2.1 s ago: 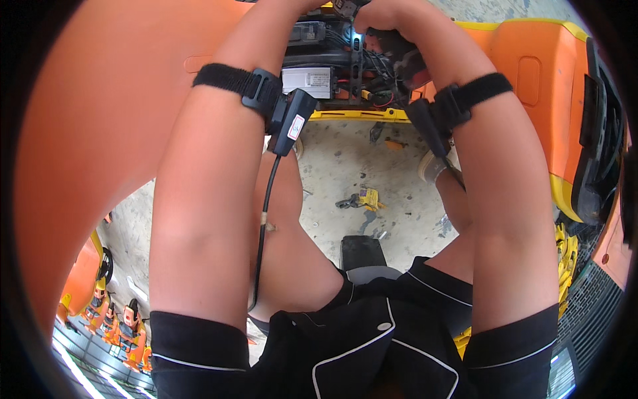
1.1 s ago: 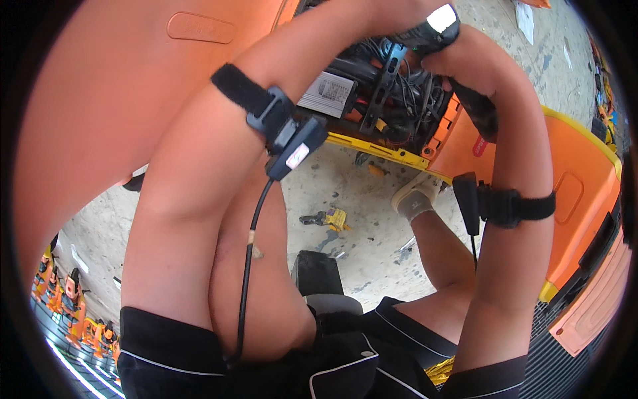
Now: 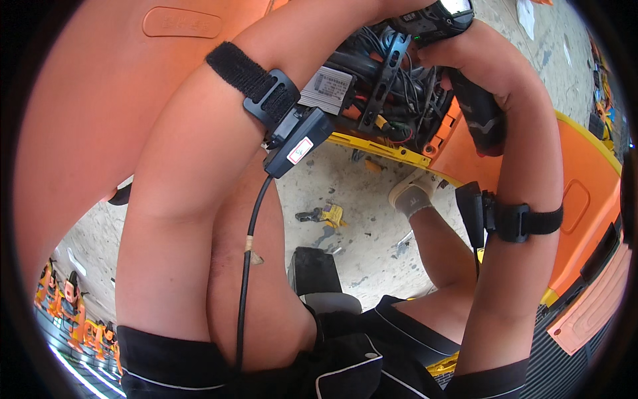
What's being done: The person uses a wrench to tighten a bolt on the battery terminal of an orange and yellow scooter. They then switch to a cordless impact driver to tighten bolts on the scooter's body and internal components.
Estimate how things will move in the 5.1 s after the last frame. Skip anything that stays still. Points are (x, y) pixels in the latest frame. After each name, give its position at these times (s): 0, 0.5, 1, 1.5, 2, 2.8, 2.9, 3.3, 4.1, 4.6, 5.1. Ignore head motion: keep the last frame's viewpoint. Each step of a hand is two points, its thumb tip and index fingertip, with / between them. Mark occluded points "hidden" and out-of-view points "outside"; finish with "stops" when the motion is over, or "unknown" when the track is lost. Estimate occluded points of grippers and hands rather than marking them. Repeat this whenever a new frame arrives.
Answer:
black cordless impact driver: (454, 65) (455, 66) (448, 69) (450, 77) (449, 75) (450, 75) (450, 75) (453, 93) (411, 28) (419, 33) (415, 35)
left hand: outside outside (454, 0)/(450, 3) (447, 2)/(449, 1) outside outside outside outside (412, 245)/(406, 219) (418, 273)/(417, 261) (417, 283)/(425, 263)
right hand: (425, 60)/(419, 57) (427, 57)/(421, 52) (416, 58)/(418, 64) (421, 60)/(424, 61) (418, 61)/(420, 62) (424, 58)/(429, 57) (424, 59)/(428, 57) (429, 58)/(429, 66) (399, 47)/(405, 57) (407, 48)/(410, 54) (413, 61)/(414, 56)

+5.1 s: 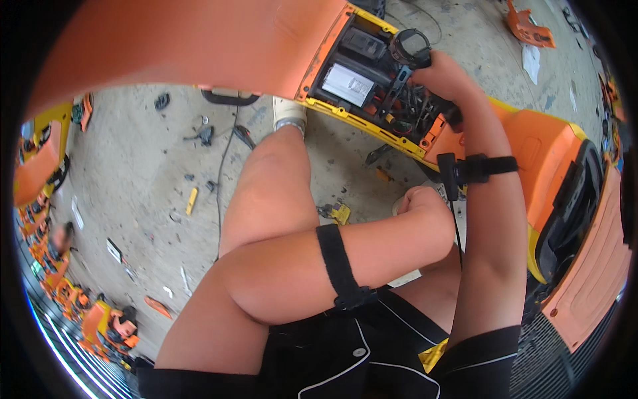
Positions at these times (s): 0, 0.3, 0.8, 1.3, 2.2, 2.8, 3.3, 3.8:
black cordless impact driver: (419, 60) (457, 59) (432, 88) (471, 172) (450, 170) (590, 246) (589, 240) (589, 240)
left hand: (412, 246)/(420, 234) (412, 248)/(412, 240) (408, 253)/(406, 247) (410, 263)/(416, 246) (401, 237)/(396, 218) (422, 219)/(431, 195) (425, 207)/(426, 184) (337, 171)/(337, 159)
right hand: (415, 75)/(418, 74) (442, 45)/(434, 52) (420, 96)/(420, 92) (454, 178)/(454, 168) (443, 195)/(474, 155) (593, 246)/(609, 214) (555, 288)/(578, 267) (369, 311)/(371, 306)

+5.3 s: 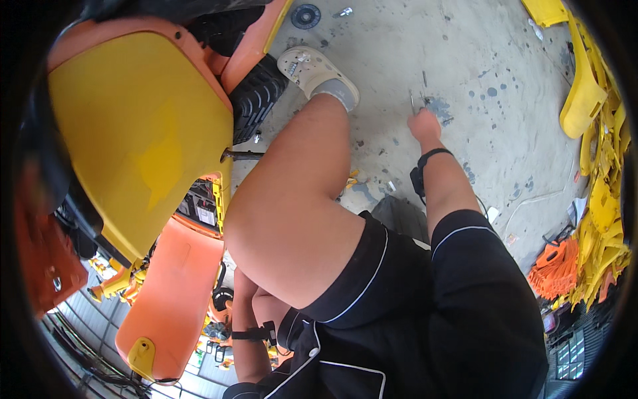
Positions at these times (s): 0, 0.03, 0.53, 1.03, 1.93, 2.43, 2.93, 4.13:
small silver wrench: (413, 105) (409, 105) (396, 139) (281, 374) (195, 283) (168, 276) (167, 225) (182, 207)
left hand: (262, 262)/(256, 253) (262, 263)/(257, 254) (228, 299)/(222, 292) (323, 269)/(320, 263) (297, 277)/(292, 266) (283, 277)/(280, 269) (194, 281)/(196, 269) (193, 243)/(193, 237)
right hand: (412, 119)/(418, 116) (410, 119)/(417, 117) (404, 131)/(395, 121) (337, 332)/(326, 328) (235, 253)/(235, 254) (178, 254)/(187, 251) (175, 208)/(175, 201) (192, 188)/(193, 183)

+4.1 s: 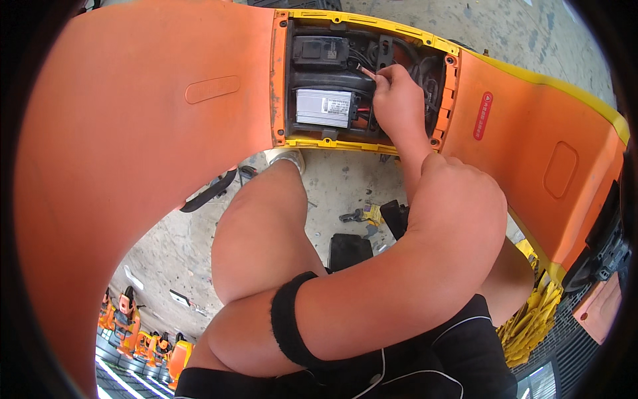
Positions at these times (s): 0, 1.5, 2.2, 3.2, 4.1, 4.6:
left hand: (452, 221)/(455, 213) (465, 232)/(466, 214) (472, 235)/(473, 216) (466, 234)/(467, 219) (471, 232)/(472, 219) (462, 224)/(466, 207)
right hand: (378, 77)/(381, 76) (391, 71)/(392, 69) (376, 85)/(381, 87) (374, 87)/(377, 88) (380, 80)/(383, 80) (386, 71)/(391, 71)

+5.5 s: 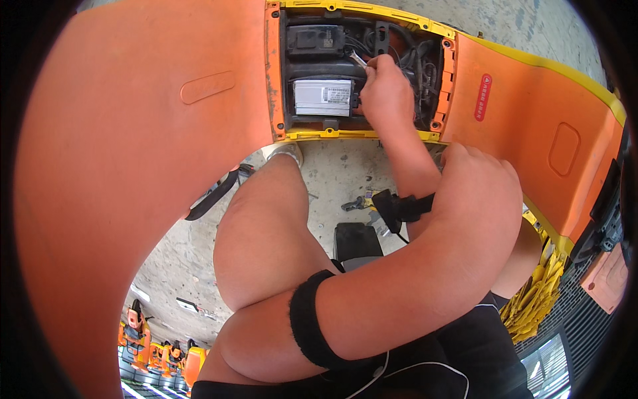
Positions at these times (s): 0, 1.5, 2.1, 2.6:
small silver wrench: (360, 62) (355, 65) (374, 62) (359, 66)
left hand: (476, 203)/(476, 183) (471, 202)/(472, 185) (453, 216)/(457, 208) (329, 3)/outside

